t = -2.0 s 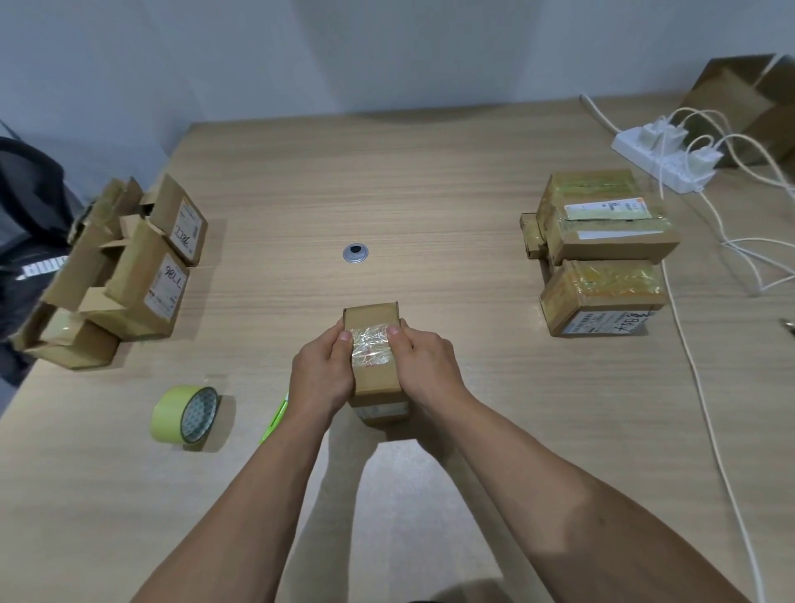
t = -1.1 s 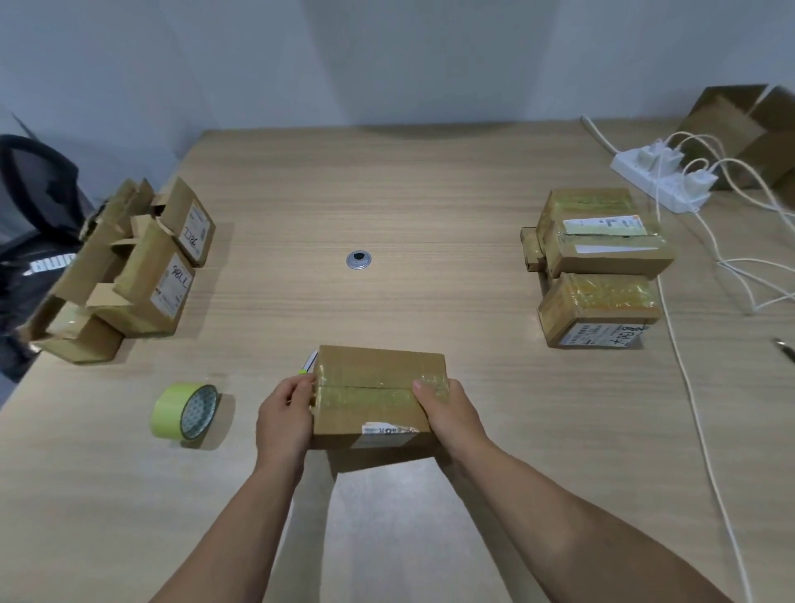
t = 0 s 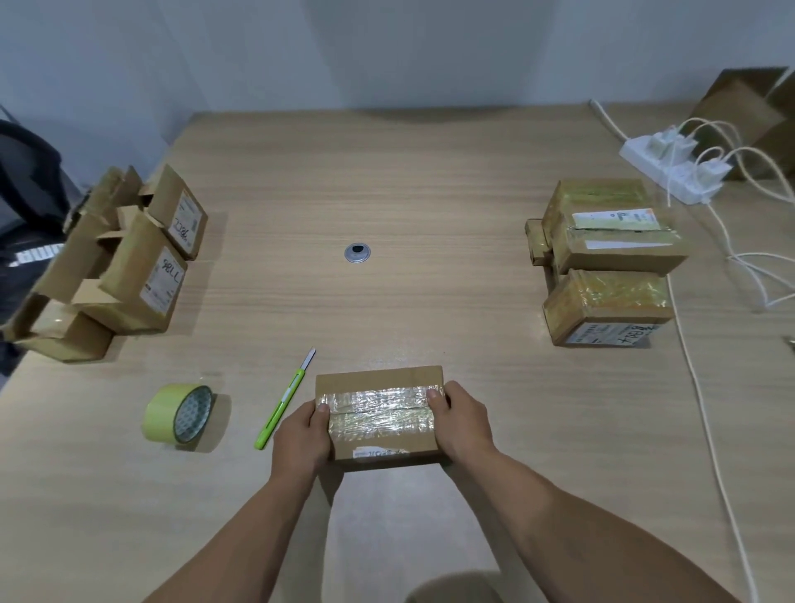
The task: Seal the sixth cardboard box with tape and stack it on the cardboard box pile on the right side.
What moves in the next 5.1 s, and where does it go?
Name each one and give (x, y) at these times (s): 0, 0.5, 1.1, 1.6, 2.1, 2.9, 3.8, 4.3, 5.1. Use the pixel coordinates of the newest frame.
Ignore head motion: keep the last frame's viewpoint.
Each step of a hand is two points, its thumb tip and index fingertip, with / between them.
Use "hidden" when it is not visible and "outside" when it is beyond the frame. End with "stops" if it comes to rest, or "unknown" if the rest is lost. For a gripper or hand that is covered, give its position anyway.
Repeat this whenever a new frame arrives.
taped cardboard box with red print and barcode label: (380, 414) (377, 407) (364, 410) (374, 413) (424, 408) (578, 391) (581, 342) (582, 332) (582, 332)
left hand: (320, 405)/(331, 422) (312, 404)/(328, 414) (268, 399)/(296, 405) (289, 411)/(304, 411) (357, 400)/(368, 402) (549, 372)/(555, 373) (572, 320)/(566, 317) (548, 332)/(534, 328) (332, 456)/(328, 445)
right hand: (436, 388)/(443, 411) (445, 385)/(435, 411) (435, 374)/(425, 401) (422, 409)/(417, 404) (499, 400)/(474, 411) (696, 381)/(661, 388) (696, 319)/(653, 330) (700, 344)/(679, 348) (424, 423)/(421, 415)

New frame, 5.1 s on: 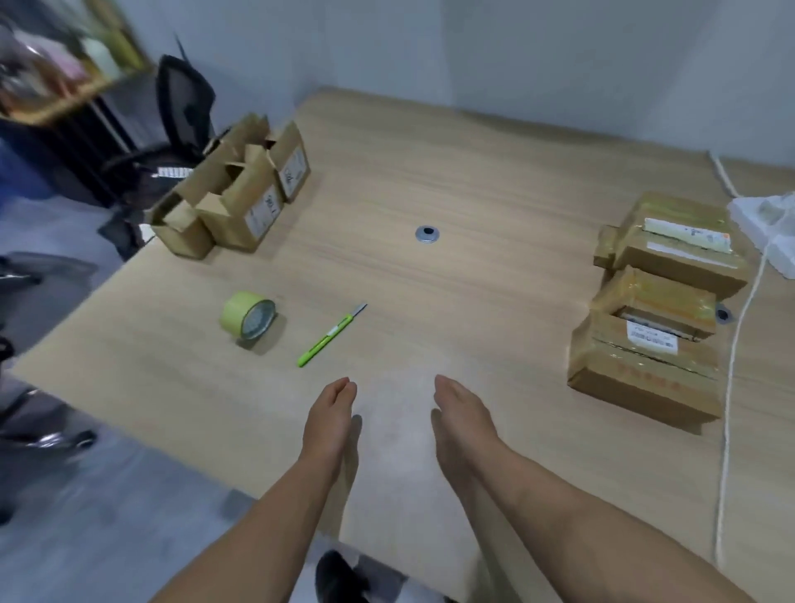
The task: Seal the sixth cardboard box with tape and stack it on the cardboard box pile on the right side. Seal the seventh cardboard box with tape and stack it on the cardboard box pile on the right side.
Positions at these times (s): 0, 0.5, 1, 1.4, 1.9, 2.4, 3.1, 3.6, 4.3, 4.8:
cardboard box with cardboard scraps inside: (240, 203) (240, 203) (240, 203) (240, 203) (240, 203) (238, 205) (273, 214) (359, 247) (394, 320) (397, 320)
left hand: (350, 384)/(349, 378) (211, 389)/(216, 382) (186, 334)/(190, 332) (179, 264)/(184, 262) (205, 240)/(196, 227) (205, 246)/(211, 224) (225, 253)/(238, 232) (314, 293)/(326, 268) (344, 348)/(358, 345) (377, 249)/(394, 262)
right hand: (436, 384)/(434, 381) (304, 368)/(302, 389) (293, 300)/(283, 311) (257, 258)/(248, 269) (250, 243)/(262, 236) (241, 246)/(250, 224) (280, 264)/(282, 238) (372, 305)/(364, 272) (410, 371)/(414, 351) (432, 366)/(438, 352)

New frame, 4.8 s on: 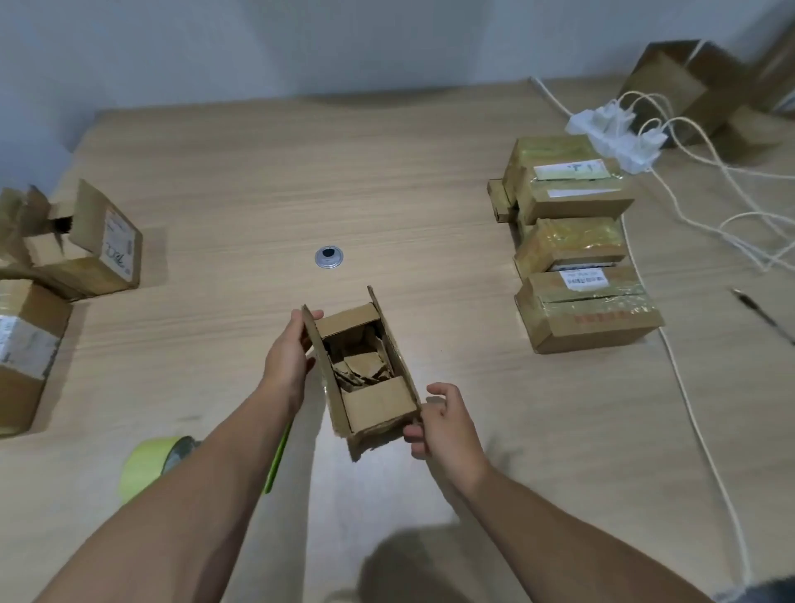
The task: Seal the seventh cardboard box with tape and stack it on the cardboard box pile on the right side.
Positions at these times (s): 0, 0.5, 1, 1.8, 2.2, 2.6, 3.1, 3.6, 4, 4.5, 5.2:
cardboard box with cardboard scraps inside: (364, 377) (360, 400) (357, 409) (366, 405) (370, 406) stops
yellow-green tape roll: (157, 465) (157, 465) (157, 465) (157, 465) (157, 465) (157, 465) (157, 465) (157, 465) (176, 473) (171, 481) (165, 473)
left hand: (303, 311)/(330, 315) (273, 424)/(300, 416) (294, 443)/(285, 408) (315, 404)/(301, 390) (305, 405)/(297, 393) (276, 449)/(277, 439) (178, 531)/(182, 517) (101, 487)/(106, 502) (148, 431)/(162, 442) (154, 435)/(164, 435) (153, 426)/(167, 424)
right hand: (426, 408)/(423, 389) (429, 367)/(413, 371) (424, 350)/(411, 348) (425, 365)/(419, 351) (438, 354)/(427, 346) (455, 445)/(446, 456) (291, 489)/(292, 506) (214, 447)/(209, 456) (207, 427)/(196, 442) (183, 444)/(179, 449) (172, 419)/(150, 384)

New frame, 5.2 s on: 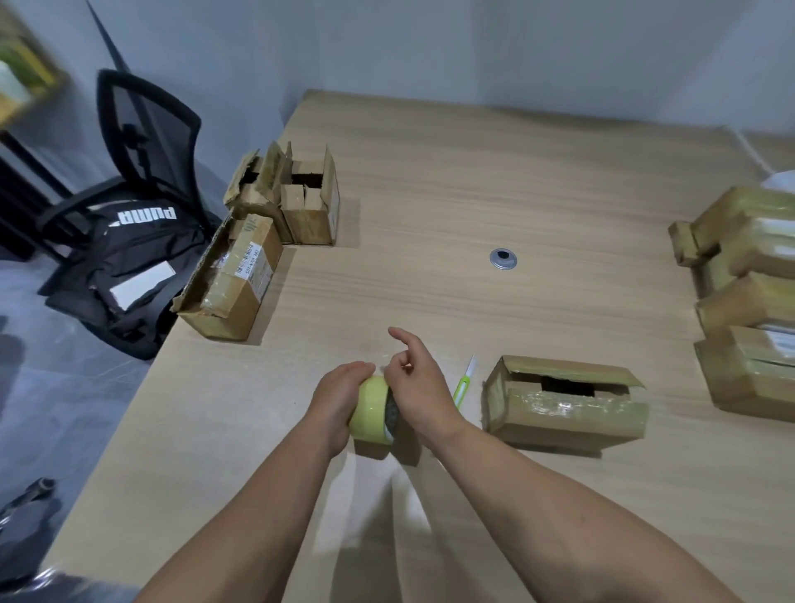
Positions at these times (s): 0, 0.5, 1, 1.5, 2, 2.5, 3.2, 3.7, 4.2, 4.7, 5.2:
cardboard box with cardboard scraps inside: (565, 404) (565, 404) (545, 406) (560, 420) (590, 428) (583, 430) (568, 429) (562, 432) (560, 434) (555, 419) (548, 421)
yellow-green tape roll: (375, 410) (425, 398) (498, 389) (575, 399) (579, 398) (587, 404) (603, 410) (635, 401) (612, 400) (577, 401) (570, 398)
left hand: (370, 367)/(374, 369) (406, 355)/(419, 356) (519, 341)/(529, 353) (609, 371)/(620, 385) (627, 387)/(617, 391) (634, 397)/(609, 383) (629, 385)/(633, 378) (659, 378)/(633, 377) (626, 377)/(582, 397) (592, 384)/(552, 396) (591, 375)/(560, 390)
right hand: (394, 365)/(385, 330) (452, 351)/(445, 313) (597, 407)/(591, 381) (599, 401)/(602, 395) (668, 393)/(627, 398) (652, 393)/(626, 411) (634, 399)/(627, 395) (625, 399)/(626, 376) (605, 360)/(590, 356) (610, 363)/(592, 368) (597, 359)/(578, 355)

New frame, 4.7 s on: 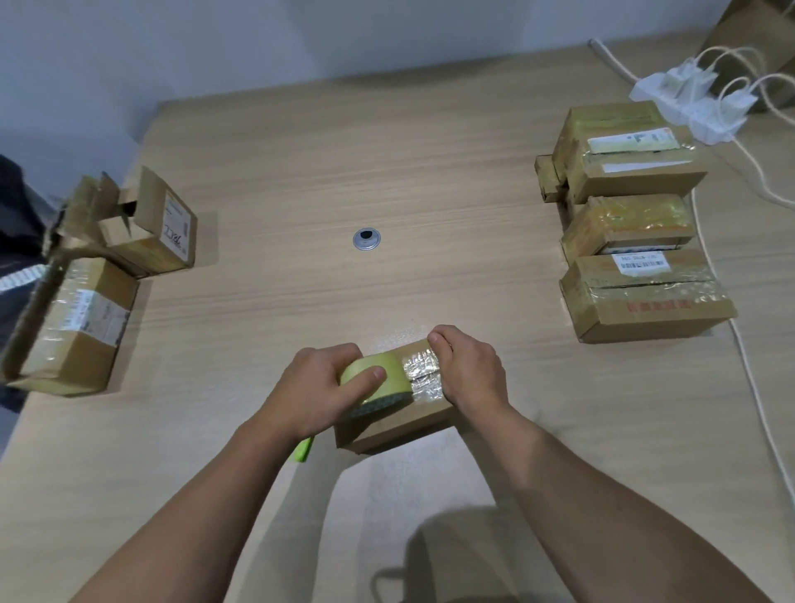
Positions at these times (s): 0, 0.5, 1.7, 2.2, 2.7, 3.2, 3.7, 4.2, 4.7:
cardboard box with cardboard scraps inside: (404, 398) (395, 402) (379, 402) (378, 403) (391, 394) (403, 376) (418, 407) (418, 406) (419, 380)
yellow-green tape roll: (375, 385) (364, 386) (288, 423) (304, 432) (310, 412) (337, 361) (421, 362) (418, 360) (348, 370)
left hand: (375, 368)/(349, 387) (364, 361)/(358, 379) (314, 390)/(275, 412) (318, 405)/(294, 430) (305, 388)/(318, 393) (308, 349)/(320, 353) (399, 346)/(395, 369) (410, 343)/(385, 364) (365, 353)/(331, 371)
right hand: (439, 330)/(433, 337) (422, 331)/(414, 329) (415, 342)/(413, 350) (413, 341)/(414, 352) (437, 330)/(434, 353) (460, 332)/(450, 357) (460, 306)/(445, 308) (443, 308)/(449, 349) (443, 310)/(456, 348)

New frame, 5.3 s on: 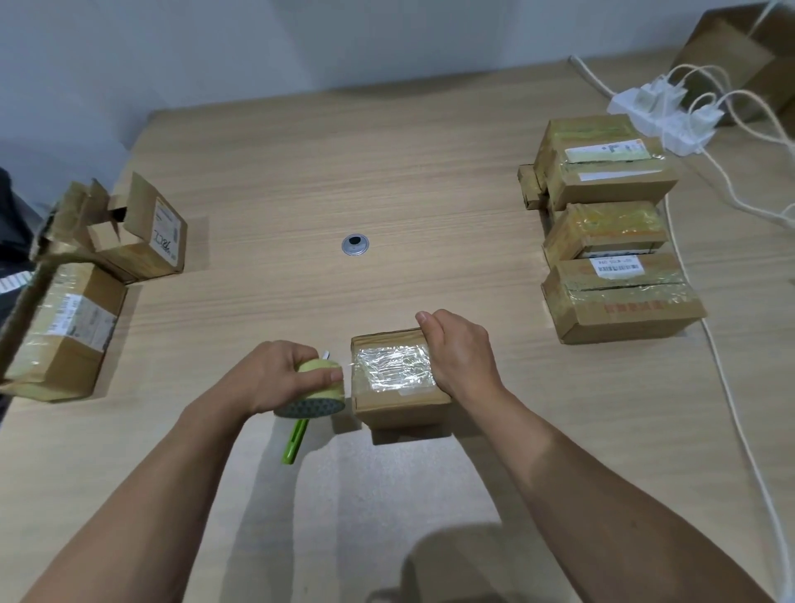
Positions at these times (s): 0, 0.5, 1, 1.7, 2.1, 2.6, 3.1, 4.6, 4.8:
cardboard box with cardboard scraps inside: (399, 377) (402, 377) (402, 375) (409, 415) (405, 417) (406, 390) (405, 392) (391, 386) (395, 385)
yellow-green tape roll: (312, 388) (325, 392) (337, 371) (419, 378) (413, 378) (364, 376) (357, 380) (312, 391) (313, 392)
left hand: (343, 371)/(311, 390) (345, 374)/(325, 387) (338, 358)/(328, 371) (415, 354)/(397, 377) (416, 365)/(395, 373) (387, 369)/(347, 361) (354, 357)/(326, 383) (334, 369)/(298, 383) (341, 373)/(313, 382)
right hand: (425, 313)/(437, 346) (430, 309)/(436, 339) (447, 314)/(447, 347) (457, 336)/(444, 347) (449, 334)/(447, 368) (451, 336)/(449, 363) (449, 335)/(450, 358) (449, 336)/(447, 357) (454, 337)/(453, 365)

